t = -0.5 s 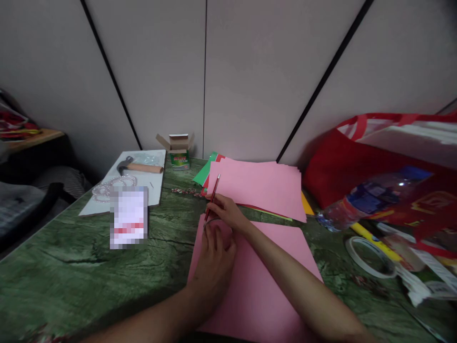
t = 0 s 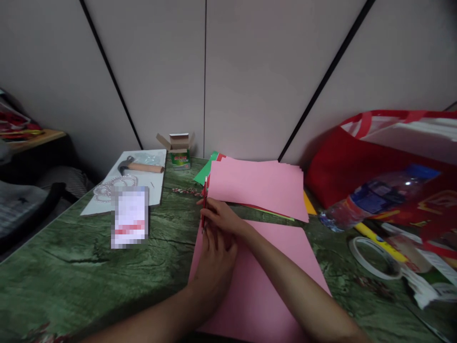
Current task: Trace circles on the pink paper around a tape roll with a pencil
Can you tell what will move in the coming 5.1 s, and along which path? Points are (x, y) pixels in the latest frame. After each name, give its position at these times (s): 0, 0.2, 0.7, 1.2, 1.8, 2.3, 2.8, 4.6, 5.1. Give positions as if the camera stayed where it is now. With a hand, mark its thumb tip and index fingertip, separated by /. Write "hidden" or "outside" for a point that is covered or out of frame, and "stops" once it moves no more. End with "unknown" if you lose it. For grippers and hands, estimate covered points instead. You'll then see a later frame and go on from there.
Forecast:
red pencil: (205, 201) (208, 200) (224, 194) (244, 201) (268, 235) (222, 295) (196, 276) (270, 234) (296, 239)
left hand: (229, 255)/(230, 236) (229, 256)/(230, 238) (221, 248)/(230, 237) (220, 242)/(230, 235) (223, 239)/(229, 242) (218, 240)/(231, 237) unknown
right hand: (200, 210)/(196, 207) (203, 207)/(201, 204) (216, 200)/(219, 200) (234, 205)/(235, 206) (253, 234)/(250, 237) (218, 288)/(206, 273) (206, 267)/(195, 247) (263, 232)/(257, 234) (289, 237)/(279, 231)

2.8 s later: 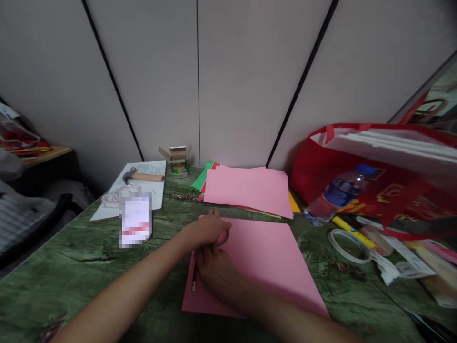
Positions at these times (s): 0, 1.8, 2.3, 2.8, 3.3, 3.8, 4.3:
thin white tape roll: hidden (216, 233) (217, 230) (216, 217) (269, 258) (251, 233) (253, 233)
red pencil: (196, 267) (258, 228) (279, 230) (282, 225) (290, 221) stops
right hand: (204, 259)/(194, 242) (251, 226)/(247, 230) (273, 228)/(266, 225) (277, 225)/(269, 222) (286, 218)/(278, 217) stops

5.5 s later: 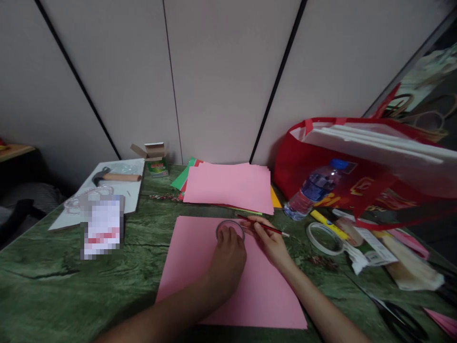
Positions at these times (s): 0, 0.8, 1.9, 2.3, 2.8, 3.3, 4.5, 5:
red pencil: (263, 225) (263, 224) (223, 202) (221, 203) (224, 202) (234, 198) (258, 209) (270, 223)
left hand: (234, 253)/(235, 237) (245, 248)/(239, 230) (237, 247)/(239, 229) (237, 247)/(241, 228) (236, 246)/(242, 229) (237, 245)/(240, 230) (240, 241)/(240, 230) (237, 241)/(240, 233)
right hand: (256, 225)/(250, 219) (258, 223)/(252, 219) (218, 201)/(219, 208) (217, 205)/(218, 211) (220, 203)/(222, 210) (228, 199)/(231, 205) (251, 207)/(250, 213) (261, 221)/(258, 223)

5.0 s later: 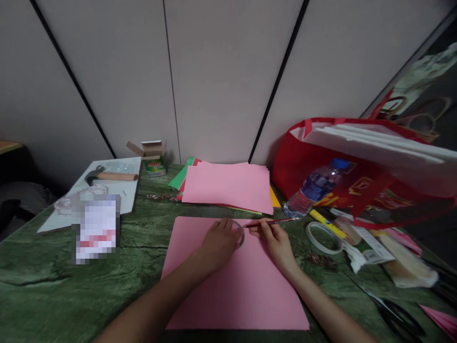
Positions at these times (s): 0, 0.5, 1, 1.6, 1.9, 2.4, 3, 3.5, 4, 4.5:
red pencil: (271, 223) (276, 244) (274, 282) (239, 288) (234, 286) (256, 288) (273, 285) (268, 293) (237, 288) (227, 282)
right hand: (262, 221)/(258, 223) (262, 238)/(256, 234) (258, 273)/(251, 263) (231, 280)/(221, 268) (230, 273)/(219, 263) (250, 289)/(234, 271) (264, 281)/(251, 271) (259, 286)/(249, 281) (240, 285)/(223, 269) (228, 276)/(217, 263)

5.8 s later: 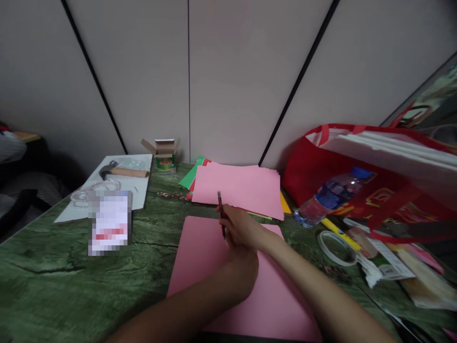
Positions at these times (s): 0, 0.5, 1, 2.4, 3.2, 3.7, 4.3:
thin white tape roll: (239, 238) (239, 236) (241, 235) (272, 245) (272, 241) stops
red pencil: (221, 214) (276, 209) (303, 245) (309, 251) (306, 251) (306, 252) (305, 255)
left hand: (241, 261)/(249, 245) (249, 260)/(251, 237) (239, 256)/(244, 247) (264, 275)/(270, 266) (273, 279)/(272, 262) stops
right hand: (223, 220)/(217, 214) (270, 209)/(271, 212) (294, 240)/(289, 236) (301, 244)/(297, 245) (296, 248)/(295, 247) (298, 253)/(298, 251) (295, 252)/(295, 252)

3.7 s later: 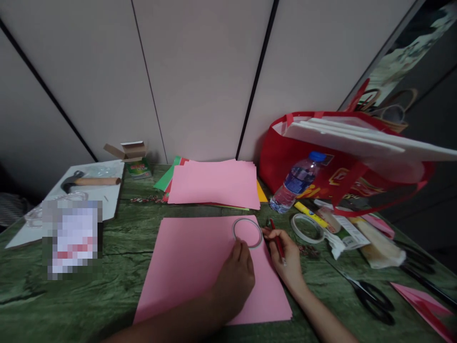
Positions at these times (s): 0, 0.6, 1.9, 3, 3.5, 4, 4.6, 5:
red pencil: (277, 239) (275, 242) (247, 204) (228, 208) (240, 200) (255, 199) (260, 201) (266, 204)
left hand: (247, 271)/(248, 252) (246, 272)/(249, 252) (249, 268)/(248, 254) (257, 271)/(251, 261) stops
right hand: (270, 241)/(269, 240) (267, 240)/(267, 241) (240, 209)/(238, 214) (225, 213)/(229, 219) (236, 204)/(238, 210) (247, 203)/(247, 208) (251, 205)/(251, 210) (256, 207)/(256, 212)

